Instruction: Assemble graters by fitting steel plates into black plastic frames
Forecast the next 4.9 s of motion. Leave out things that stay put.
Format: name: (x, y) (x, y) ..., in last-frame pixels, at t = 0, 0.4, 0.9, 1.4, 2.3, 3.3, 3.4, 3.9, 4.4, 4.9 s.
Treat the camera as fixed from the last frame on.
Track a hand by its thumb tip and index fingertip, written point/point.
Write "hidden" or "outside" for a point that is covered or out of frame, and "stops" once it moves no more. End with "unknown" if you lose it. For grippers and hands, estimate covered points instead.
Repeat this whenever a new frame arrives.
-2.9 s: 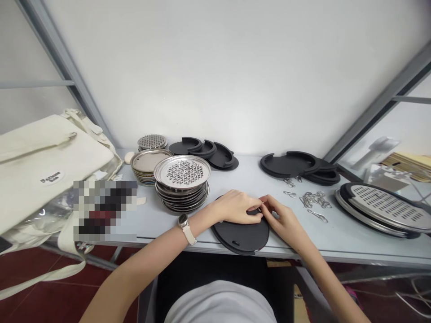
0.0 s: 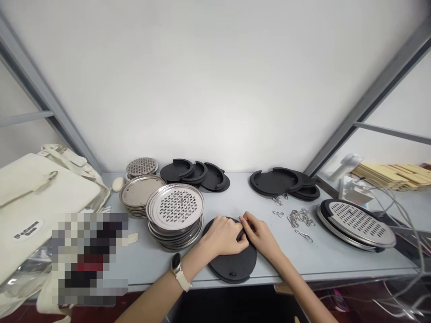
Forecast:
round black plastic frame: (230, 250) (230, 249) (230, 249) (230, 252) (233, 263) stops
right hand: (241, 218)/(247, 229) (242, 219)/(247, 230) (243, 222)/(247, 230) (246, 226)/(247, 231) (247, 229)/(248, 236) (247, 229)/(247, 232) (247, 229)/(248, 233) (246, 229)/(253, 238) stops

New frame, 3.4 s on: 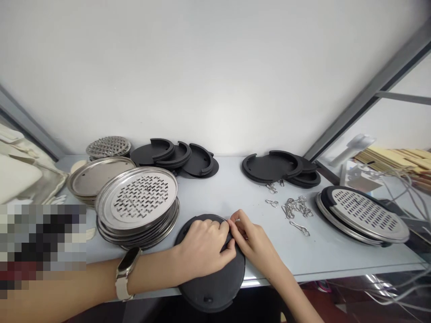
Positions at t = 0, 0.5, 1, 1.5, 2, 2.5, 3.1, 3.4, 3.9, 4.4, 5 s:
right hand: (231, 224)/(232, 228) (230, 224)/(238, 234) (231, 224)/(237, 235) (230, 225)/(239, 236) (231, 225)/(240, 236) (231, 226)/(244, 239) (233, 223)/(232, 223) (234, 222)/(235, 222) (235, 221)/(236, 221) (234, 224)/(232, 225) (232, 226)/(230, 223)

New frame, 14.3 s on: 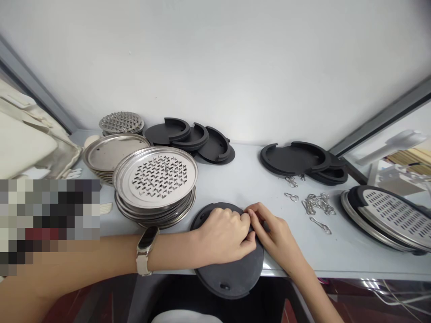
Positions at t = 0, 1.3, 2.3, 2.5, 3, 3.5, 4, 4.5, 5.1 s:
small metal hook clip: (247, 212) (249, 208) (250, 206) (249, 206) (257, 212) (260, 214) (253, 217) stops
right hand: (250, 214)/(246, 218) (253, 212)/(249, 211) (251, 208)/(253, 211) (250, 207)/(253, 212) (258, 215)/(259, 210) (261, 215)/(263, 221) (255, 217)/(258, 224) (254, 219)/(254, 222) (254, 219)/(256, 226)

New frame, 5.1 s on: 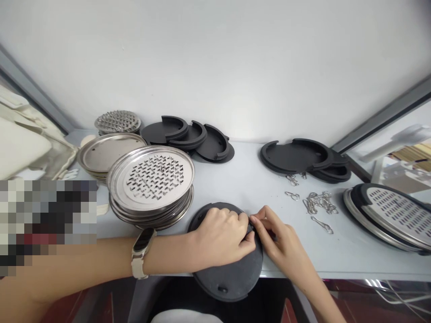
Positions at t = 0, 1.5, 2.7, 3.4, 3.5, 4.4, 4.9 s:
small metal hook clip: (251, 219) (264, 215) (248, 216) (252, 219) (251, 220) (252, 223) (253, 223)
left hand: (247, 232)/(239, 226) (246, 223)/(237, 219) (245, 222)/(237, 221) (242, 226)/(236, 225) (244, 227)/(235, 226) stops
right hand: (253, 220)/(255, 226) (266, 217)/(264, 213) (252, 215)/(257, 227) (251, 215)/(262, 231) (251, 215)/(256, 228) (251, 217)/(262, 234) (251, 218)/(264, 234)

